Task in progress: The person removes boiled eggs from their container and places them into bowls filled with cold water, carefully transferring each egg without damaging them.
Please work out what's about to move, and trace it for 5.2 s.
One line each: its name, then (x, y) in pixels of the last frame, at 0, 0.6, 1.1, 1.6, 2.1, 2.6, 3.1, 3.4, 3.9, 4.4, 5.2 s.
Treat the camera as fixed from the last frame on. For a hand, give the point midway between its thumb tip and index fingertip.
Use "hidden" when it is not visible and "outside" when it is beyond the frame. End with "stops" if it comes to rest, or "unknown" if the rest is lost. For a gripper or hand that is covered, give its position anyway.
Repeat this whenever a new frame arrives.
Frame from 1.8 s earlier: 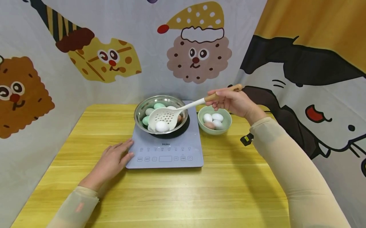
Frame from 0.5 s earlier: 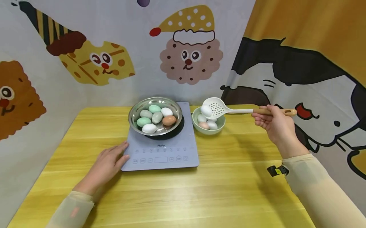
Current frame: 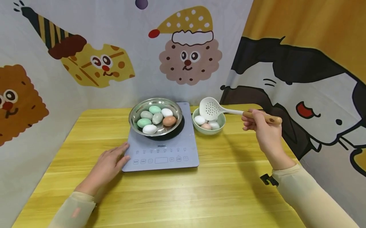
white slotted spoon with wooden handle: (236, 112) (234, 108) (177, 121) (176, 123) (179, 119) (181, 119) (182, 120) (183, 120) (207, 112) (245, 117) (243, 115)
white egg: (150, 129) (150, 129) (150, 129) (150, 129) (151, 130) (146, 129) (143, 126) (148, 122) (169, 108) (208, 111) (210, 117)
right hand: (251, 110) (251, 114) (191, 132) (187, 132) (188, 122) (196, 114) (199, 116) (201, 116) (227, 109) (261, 115) (259, 117)

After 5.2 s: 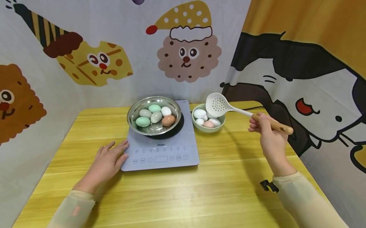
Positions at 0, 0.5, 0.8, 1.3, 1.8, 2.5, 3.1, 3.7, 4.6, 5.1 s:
white slotted spoon with wooden handle: (243, 112) (234, 115) (219, 110) (190, 115) (188, 113) (187, 113) (183, 116) (185, 115) (247, 112) (245, 112)
brown egg: (168, 120) (168, 120) (168, 120) (168, 120) (168, 120) (158, 129) (148, 128) (148, 120) (207, 108) (209, 109)
right hand: (259, 114) (246, 127) (233, 124) (199, 126) (197, 123) (199, 113) (199, 110) (202, 109) (266, 108) (260, 110)

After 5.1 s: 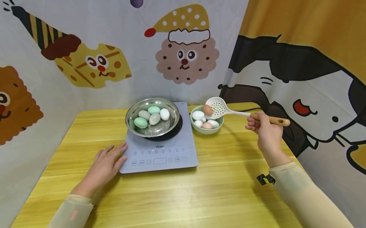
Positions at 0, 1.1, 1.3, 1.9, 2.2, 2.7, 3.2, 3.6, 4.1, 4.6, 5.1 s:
white slotted spoon with wooden handle: (242, 113) (228, 121) (231, 121) (215, 116) (175, 118) (162, 125) (173, 128) (175, 127) (178, 124) (214, 114) (249, 117)
brown egg: (208, 110) (206, 118) stops
mint green egg: (141, 123) (141, 123) (141, 123) (141, 123) (141, 123) (141, 123) (144, 130) (143, 129) (141, 123) (176, 107) (213, 107)
right hand: (258, 111) (231, 137) (235, 139) (227, 133) (187, 130) (168, 137) (184, 137) (189, 131) (196, 120) (233, 112) (266, 116)

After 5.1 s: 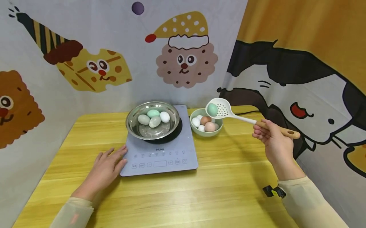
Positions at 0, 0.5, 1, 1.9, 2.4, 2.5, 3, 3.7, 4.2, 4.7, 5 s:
white slotted spoon with wooden handle: (247, 120) (248, 120) (247, 119) (252, 118) (211, 109) (196, 111) (174, 121) (170, 134) (174, 129) (177, 127) (178, 126)
mint green egg: (212, 110) (215, 113) (216, 118) stops
grey egg: (155, 122) (155, 122) (155, 122) (155, 122) (155, 122) (155, 122) (155, 122) (145, 132) (143, 132) (139, 128) (139, 125)
right hand: (264, 118) (263, 121) (259, 126) (265, 124) (224, 118) (209, 122) (180, 134) (179, 146) (186, 135) (192, 123) (194, 121)

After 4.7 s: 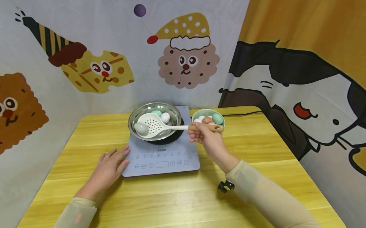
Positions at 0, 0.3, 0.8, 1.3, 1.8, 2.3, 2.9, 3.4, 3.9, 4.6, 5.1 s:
white slotted spoon with wooden handle: (179, 127) (179, 127) (201, 117) (236, 114) (240, 112) (241, 109) (243, 109) (234, 107) (186, 111) (182, 119) (180, 127)
grey egg: (141, 129) (141, 126) (162, 111) (201, 105) (204, 106) (205, 108) (199, 116) stops
white egg: (165, 118) (165, 118) (165, 118) (165, 118) (165, 118) (165, 118) (165, 118) (165, 118) (165, 118) (166, 125) (156, 135)
right hand: (194, 124) (196, 122) (219, 114) (251, 111) (255, 109) (256, 106) (259, 109) (250, 107) (194, 122) (188, 130) (192, 135)

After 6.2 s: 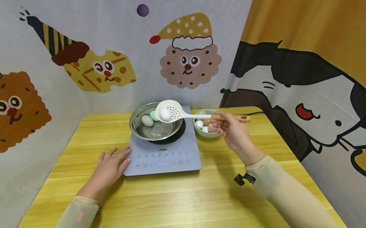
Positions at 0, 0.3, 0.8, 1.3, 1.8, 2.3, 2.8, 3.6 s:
white slotted spoon with wooden handle: (200, 117) (227, 113) (245, 111) (242, 110) (245, 108) (246, 109) (244, 110) (204, 110)
white egg: (165, 115) (193, 108) (213, 106) (209, 108) (210, 113) (210, 113) (210, 113) hidden
right hand: (219, 113) (244, 109) (261, 109) (256, 109) (257, 111) (260, 111) (259, 112) (218, 114)

